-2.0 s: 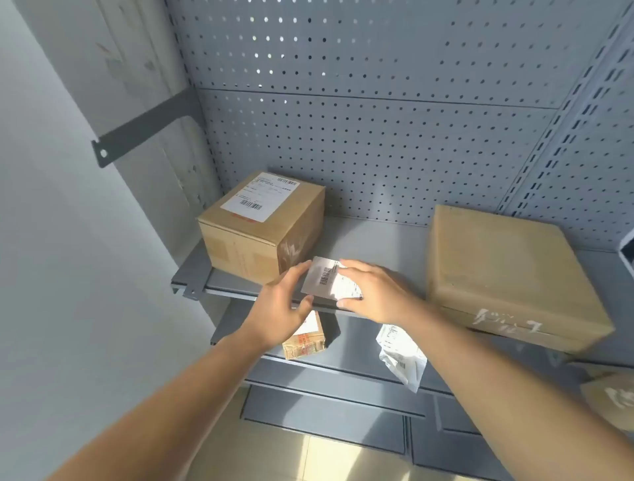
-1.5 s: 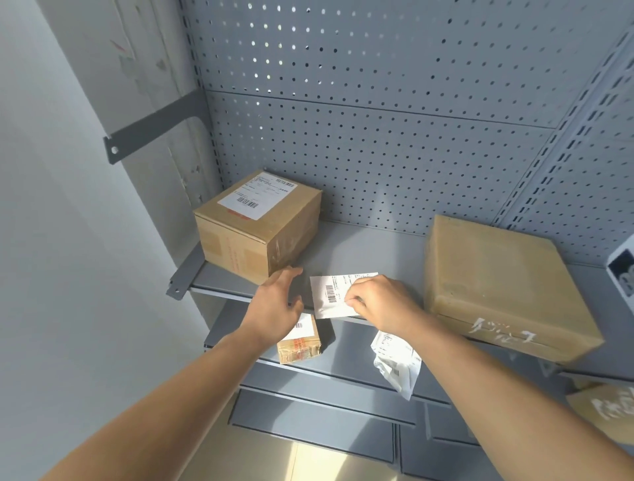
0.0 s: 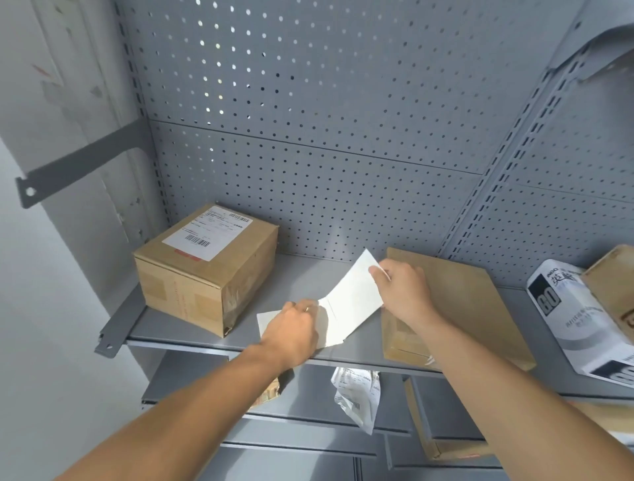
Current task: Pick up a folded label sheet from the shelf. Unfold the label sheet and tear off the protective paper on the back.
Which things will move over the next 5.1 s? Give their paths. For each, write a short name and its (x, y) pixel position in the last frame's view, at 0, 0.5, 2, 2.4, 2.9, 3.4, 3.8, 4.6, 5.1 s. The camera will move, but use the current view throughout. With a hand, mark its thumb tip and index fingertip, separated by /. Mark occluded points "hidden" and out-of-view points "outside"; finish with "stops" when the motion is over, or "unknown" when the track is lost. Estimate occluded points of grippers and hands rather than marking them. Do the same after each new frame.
printed shipping label: (352, 297) (359, 307) (368, 315) (367, 318) (368, 318) (376, 320) (400, 319) (415, 220) (414, 225)
blank white label sheet: (277, 325) (274, 329) (290, 335) (290, 335) (287, 337) (289, 338) (290, 339) (379, 385) (379, 385)
left hand: (308, 329)/(313, 309) (327, 326)/(319, 312) (321, 333)/(321, 312) (322, 332)/(321, 313) (324, 332)/(320, 313) (326, 330)/(321, 322) (324, 325)/(322, 315) (359, 237)/(381, 236) (370, 224)/(369, 229)
right hand: (372, 266)/(380, 283) (379, 289)/(381, 289) (393, 299)/(403, 316) (391, 306)/(400, 322) (396, 311)/(416, 328) (409, 316)/(429, 334) (429, 316)/(443, 335) (487, 215)/(478, 215) (478, 221)/(484, 196)

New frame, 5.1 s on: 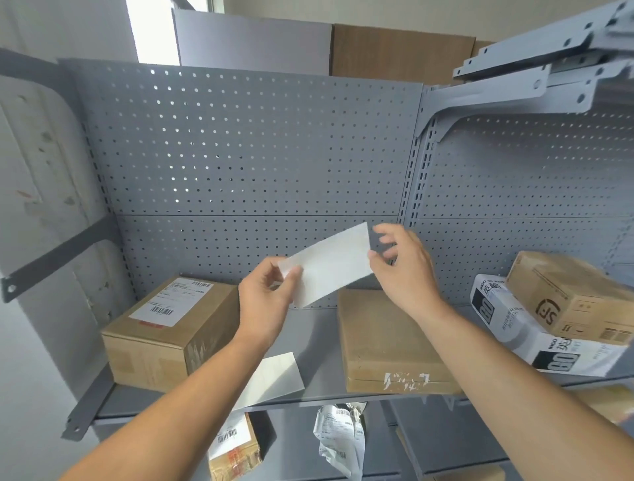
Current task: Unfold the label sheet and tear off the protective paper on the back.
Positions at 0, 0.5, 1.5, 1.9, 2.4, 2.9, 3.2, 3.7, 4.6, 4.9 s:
printed shipping label: (327, 264) (340, 270) (328, 253) (313, 226) (313, 225) (322, 243) (350, 305) (384, 258) (364, 262) (348, 266)
left hand: (294, 269)/(293, 272) (300, 282)/(318, 275) (308, 279)/(306, 278) (297, 255)/(294, 256) (297, 256)/(295, 256) (306, 253)/(288, 236) (325, 262)/(323, 251) (366, 285)/(358, 281) (335, 281)/(338, 287) (314, 276)/(320, 280)
right hand: (373, 252)/(372, 234) (347, 246)/(334, 264) (359, 264)/(343, 265) (359, 281)/(352, 280) (360, 279)/(356, 283) (371, 276)/(368, 280) (378, 274)/(372, 277) (366, 280)/(366, 283) (356, 280)/(355, 287) (362, 280)/(363, 285)

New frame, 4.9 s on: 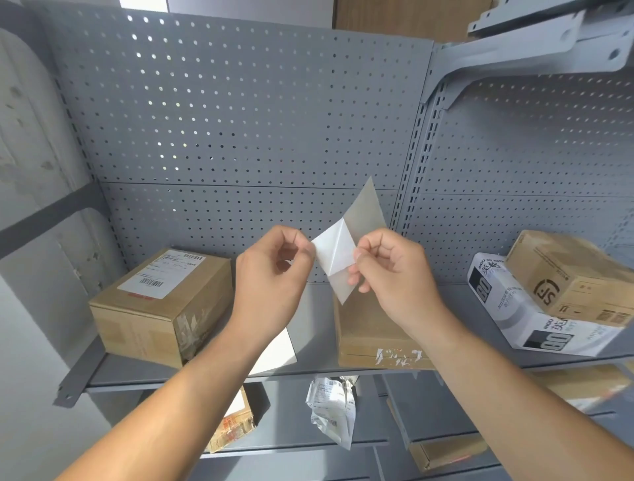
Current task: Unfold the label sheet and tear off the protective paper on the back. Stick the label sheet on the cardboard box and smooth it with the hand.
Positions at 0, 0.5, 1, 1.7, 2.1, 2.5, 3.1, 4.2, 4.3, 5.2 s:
printed shipping label: (342, 240) (322, 239) (304, 238) (292, 247) (285, 251) (273, 248) (212, 216) (442, 236) (441, 230) (430, 239)
translucent backing paper: (345, 248) (347, 242) (348, 238) (360, 250) (376, 258) (398, 259) (406, 264) (483, 273) (483, 282) (471, 301)
left hand: (305, 250)/(311, 254) (289, 245)/(294, 250) (263, 242)/(269, 252) (241, 233)/(249, 244) (231, 233)/(238, 240) (223, 239)/(227, 243) (196, 243)/(195, 241) (415, 237)/(422, 240) (416, 234)/(424, 239) (399, 245)/(408, 254)
right hand: (357, 255)/(357, 260) (367, 249)/(368, 254) (378, 250)/(377, 258) (401, 244)/(395, 251) (417, 249)/(413, 252) (442, 256)/(435, 254) (435, 259)/(424, 258) (499, 269)/(499, 276) (492, 276)/(494, 284) (465, 257)/(466, 254)

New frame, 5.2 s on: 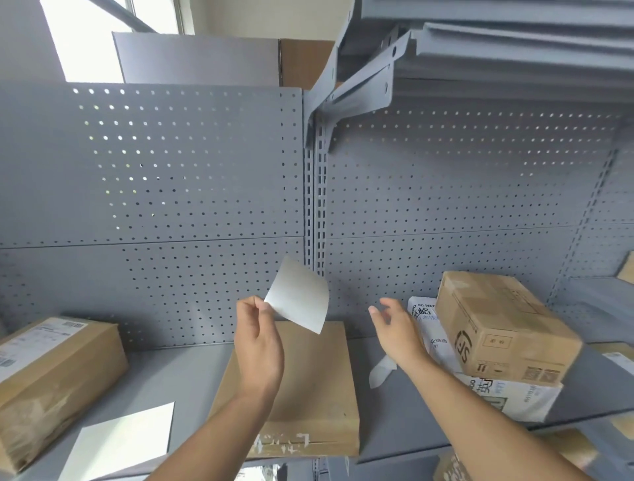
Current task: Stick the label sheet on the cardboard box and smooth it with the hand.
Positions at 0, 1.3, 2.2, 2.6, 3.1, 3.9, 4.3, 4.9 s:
printed shipping label: (298, 295) (308, 303) (275, 310) (277, 336) (281, 350) (280, 351) (279, 360) (281, 360)
left hand: (261, 304)/(270, 315) (276, 322)/(280, 310) (261, 338)/(260, 318) (262, 360)/(261, 343) (261, 376)/(265, 355) (259, 381)/(265, 360) (256, 380)/(257, 356) (273, 372)/(257, 340)
right hand: (373, 307)/(381, 302) (322, 286)/(330, 305) (302, 331)/(301, 316) (298, 354)/(297, 333) (301, 373)/(301, 351) (300, 382)/(300, 360) (287, 375)/(304, 346) (292, 373)/(315, 349)

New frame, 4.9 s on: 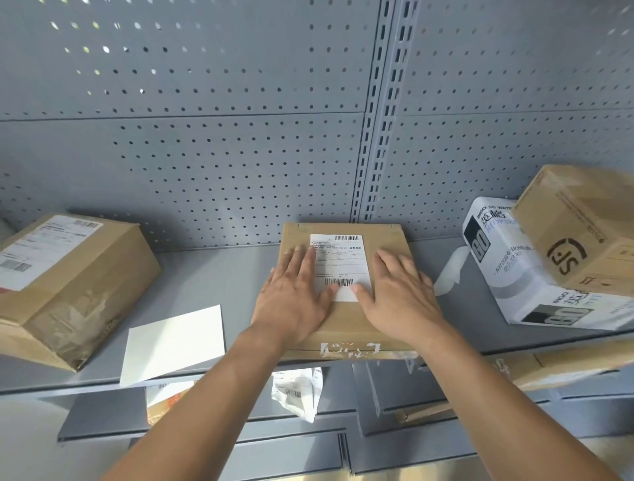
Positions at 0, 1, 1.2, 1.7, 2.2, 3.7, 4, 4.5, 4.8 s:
left hand: (334, 279)/(309, 244) (338, 281)/(307, 236) (338, 279)/(311, 233) (304, 279)/(301, 233) (338, 260)/(304, 223) (337, 262)/(308, 228) (316, 257)/(309, 232) (315, 250)/(307, 224) (333, 248)/(311, 218)
right hand: (356, 281)/(376, 255) (341, 285)/(375, 259) (347, 282)/(376, 257) (374, 278)/(377, 256) (344, 263)/(376, 236) (351, 262)/(373, 244) (368, 258)/(372, 243) (364, 256)/(370, 246) (333, 252)/(368, 238)

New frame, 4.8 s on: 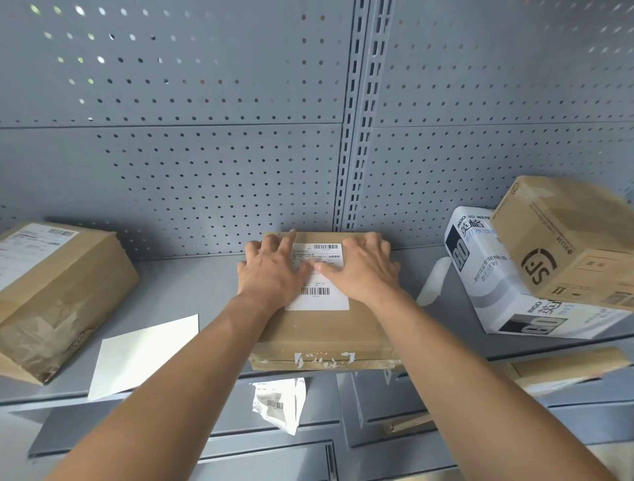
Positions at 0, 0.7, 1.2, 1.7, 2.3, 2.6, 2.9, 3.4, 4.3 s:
left hand: (311, 257)/(291, 227) (290, 254)/(287, 236) (298, 249)/(284, 236) (301, 254)/(285, 235) (289, 254)/(284, 239) (306, 248)/(283, 232) (312, 241)/(280, 239) (295, 236)/(280, 234) (313, 240)/(283, 231)
right hand: (311, 261)/(347, 247) (342, 255)/(347, 249) (325, 254)/(345, 250) (326, 257)/(347, 245) (354, 260)/(352, 243) (333, 241)/(362, 234) (314, 242)/(357, 234) (346, 239)/(355, 235) (322, 241)/(355, 235)

